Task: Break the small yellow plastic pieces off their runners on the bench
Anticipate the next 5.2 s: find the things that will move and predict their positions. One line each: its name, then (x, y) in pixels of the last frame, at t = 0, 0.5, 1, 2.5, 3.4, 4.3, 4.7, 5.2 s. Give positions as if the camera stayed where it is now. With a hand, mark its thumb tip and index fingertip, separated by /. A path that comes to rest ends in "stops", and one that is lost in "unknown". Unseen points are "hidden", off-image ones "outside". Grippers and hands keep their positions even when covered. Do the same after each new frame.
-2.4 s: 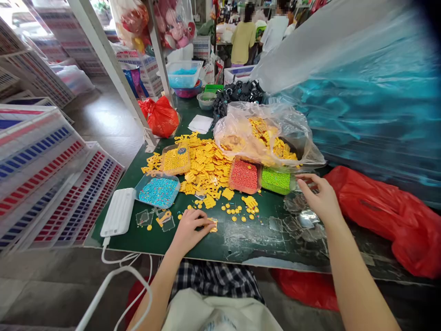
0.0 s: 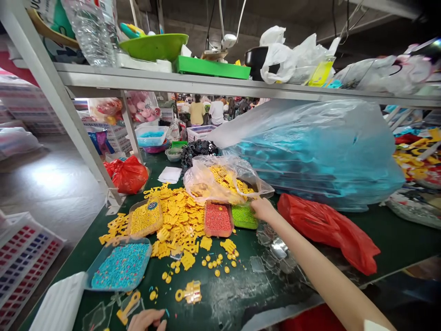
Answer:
right hand: (249, 213)/(250, 208) (249, 215)/(251, 212) (245, 218)/(246, 220) (200, 300)/(198, 304) (200, 300)/(189, 296) (200, 300)/(198, 303) (198, 302)/(197, 304) (199, 298)/(196, 298)

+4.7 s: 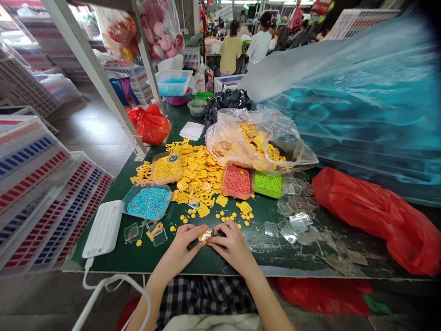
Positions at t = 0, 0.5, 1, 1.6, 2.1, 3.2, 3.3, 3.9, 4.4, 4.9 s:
left hand: (202, 242)/(209, 229) (235, 184)/(233, 185) (236, 182)/(237, 187) (232, 191)/(230, 193) (173, 239)/(175, 243) (183, 238)/(181, 242) (191, 237)/(189, 241) (198, 232)/(198, 236) (204, 233)/(205, 235) (204, 232)/(208, 228)
right hand: (208, 242)/(207, 243) (209, 239)/(207, 239) (211, 241)/(207, 240) (200, 255)/(199, 249) (192, 262)/(190, 256) (198, 251)/(197, 255) (205, 243)/(204, 246) (209, 240)/(207, 240) (266, 239)/(261, 235) (286, 226)/(290, 220)

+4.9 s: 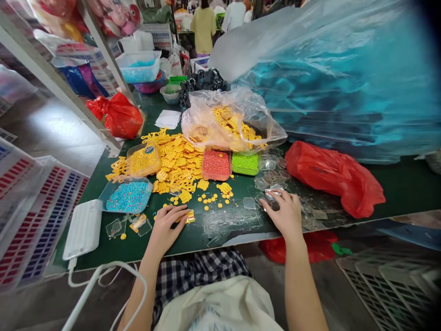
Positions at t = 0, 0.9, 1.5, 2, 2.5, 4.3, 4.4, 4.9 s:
yellow plastic toy base with ring handle: (189, 217) (183, 221) (184, 224) (186, 220) (187, 219) hidden hidden hidden
clear square plastic cover: hidden (209, 206) (188, 220) (187, 219) (188, 219) hidden hidden hidden
left hand: (186, 216)/(190, 212) (185, 222)/(186, 211) (191, 232)/(189, 215) (188, 228)/(189, 211) (188, 224)/(189, 213) (106, 231)/(118, 232) (132, 193)/(138, 191) (175, 186)/(178, 182)
right hand: (261, 199)/(264, 193) (208, 202)/(211, 194) (187, 221)/(190, 216) (191, 224)/(189, 214) (191, 223)/(191, 214) (212, 211)/(210, 206) (223, 221)/(222, 215) (223, 222)/(224, 217)

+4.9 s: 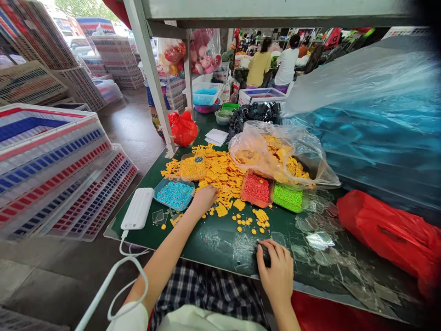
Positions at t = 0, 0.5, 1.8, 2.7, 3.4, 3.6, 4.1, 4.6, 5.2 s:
left hand: (216, 195)/(218, 192) (212, 198)/(218, 195) (215, 241)/(228, 232) (206, 228)/(208, 223) (220, 225)/(222, 227) (223, 234)/(223, 234) (221, 254)/(223, 231) (180, 192)/(181, 193) (184, 198)/(181, 198)
right hand: (259, 248)/(259, 243) (258, 249)/(258, 244) (223, 239)/(220, 231) (222, 238)/(222, 223) (222, 234)/(224, 232) (225, 236)/(227, 234) (225, 235)/(229, 240) stops

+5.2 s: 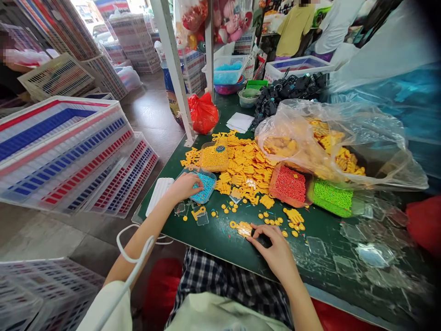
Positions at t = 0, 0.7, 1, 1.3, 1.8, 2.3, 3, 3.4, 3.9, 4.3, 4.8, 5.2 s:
left hand: (204, 189)/(202, 190) (211, 183)/(211, 180) (203, 185)/(202, 185) (199, 186)/(197, 186) (209, 191)/(205, 192) (210, 187)/(203, 190) (244, 214)/(241, 215) (252, 223)/(250, 224) (252, 224)/(252, 222) (251, 223)/(255, 223) (250, 223)/(254, 224) (252, 219)/(253, 221)

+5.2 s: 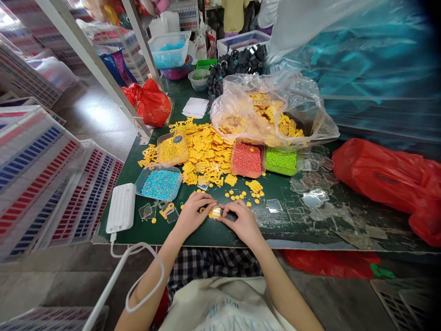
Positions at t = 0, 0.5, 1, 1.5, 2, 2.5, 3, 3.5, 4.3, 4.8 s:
left hand: (215, 203)/(217, 204) (160, 181)/(161, 183) (163, 165)/(165, 166) (177, 157)/(177, 154) (175, 152)/(173, 154) (173, 155)/(173, 154) (174, 147)/(172, 149) (218, 208)/(217, 209) (215, 207)/(219, 205) (204, 195)/(208, 194)
right hand: (218, 219)/(222, 218) (219, 217)/(214, 209) (217, 218)/(214, 212) (217, 218)/(214, 209) (218, 217)/(214, 209) (218, 218)/(215, 209) (219, 219)/(215, 208) (219, 219)/(217, 211) stops

